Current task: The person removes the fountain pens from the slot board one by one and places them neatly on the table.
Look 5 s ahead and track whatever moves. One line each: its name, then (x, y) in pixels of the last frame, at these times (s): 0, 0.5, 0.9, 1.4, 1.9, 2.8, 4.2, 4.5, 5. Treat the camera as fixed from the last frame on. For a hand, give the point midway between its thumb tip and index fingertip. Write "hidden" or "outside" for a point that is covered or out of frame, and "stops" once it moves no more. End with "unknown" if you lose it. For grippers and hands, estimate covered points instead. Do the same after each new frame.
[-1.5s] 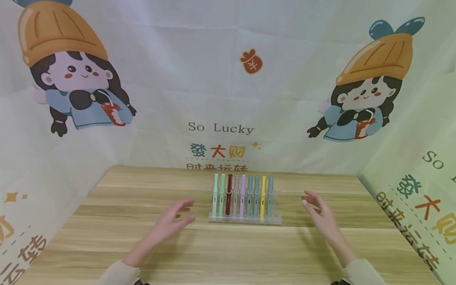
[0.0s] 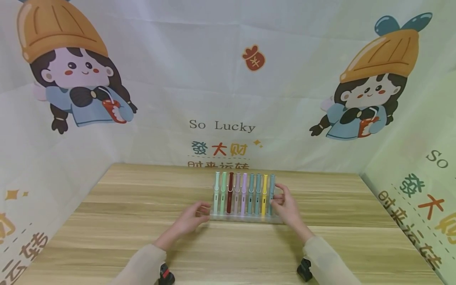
blue-gray fountain pen: (271, 195) (271, 195) (273, 191) (278, 191) (290, 196) (291, 212) (292, 216) stops
right hand: (265, 189) (264, 189) (265, 185) (270, 183) (280, 188) (281, 201) (276, 196) (269, 193) (262, 191)

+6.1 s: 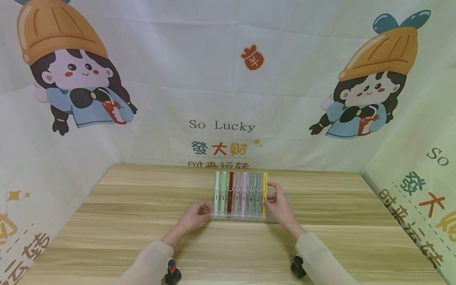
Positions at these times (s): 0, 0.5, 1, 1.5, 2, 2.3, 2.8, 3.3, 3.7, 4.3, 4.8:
yellow fountain pen: (264, 194) (267, 190) (275, 192) (286, 195) (294, 200) (298, 204) (299, 211) stops
right hand: (258, 188) (260, 183) (267, 185) (276, 188) (283, 191) (286, 196) (287, 203) (287, 206) (287, 207) (287, 203) (278, 193)

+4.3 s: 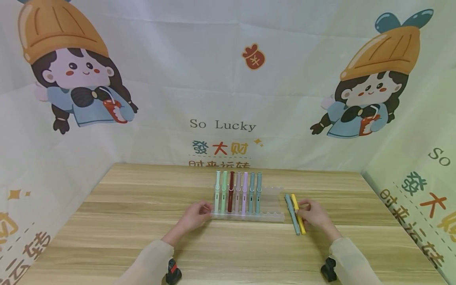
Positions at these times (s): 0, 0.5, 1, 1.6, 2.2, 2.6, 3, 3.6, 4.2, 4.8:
blue-gray fountain pen: (259, 193) (259, 193) (259, 193) (259, 193) (258, 193) (259, 192) (263, 188) (280, 191) (295, 197) (304, 208)
right hand: (287, 203) (279, 193) (264, 191) (254, 189) (252, 188) (253, 186) (257, 182) (272, 185) (284, 190) (292, 198)

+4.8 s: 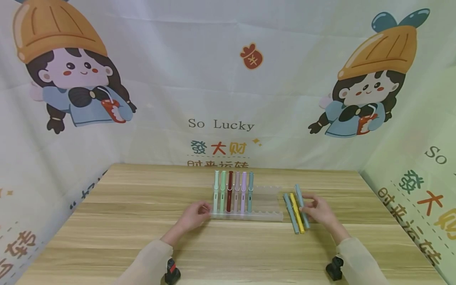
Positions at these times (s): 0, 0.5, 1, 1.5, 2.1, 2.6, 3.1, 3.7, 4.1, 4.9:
blue-gray fountain pen: (250, 193) (250, 193) (250, 193) (250, 193) (250, 193) (250, 193) (250, 193) (251, 191) (256, 189) (277, 197)
right hand: (291, 197) (292, 204) (292, 205) (285, 193) (259, 190) (248, 187) (245, 187) (245, 185) (250, 182) (268, 190)

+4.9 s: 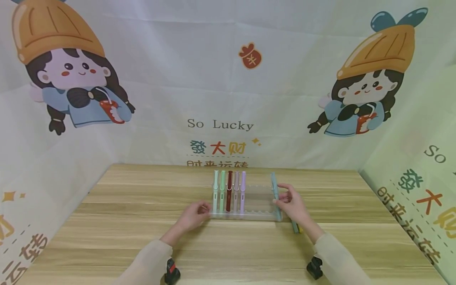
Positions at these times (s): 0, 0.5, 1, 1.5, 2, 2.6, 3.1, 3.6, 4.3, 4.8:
blue-gray fountain pen: (276, 197) (295, 200) (307, 207) (309, 211) stops
right hand: (267, 190) (285, 192) (295, 198) (297, 204) (296, 205) (289, 196) (273, 194) (258, 192) (242, 192) (238, 190)

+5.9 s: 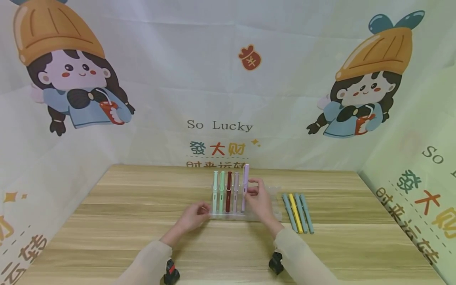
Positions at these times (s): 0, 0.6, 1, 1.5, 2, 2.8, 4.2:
lavender fountain pen: (245, 188) (263, 191) (278, 192) (294, 197) (309, 203) (313, 211) hidden
right hand: (240, 184) (256, 187) (270, 188) (285, 191) (298, 196) (302, 206) (284, 192)

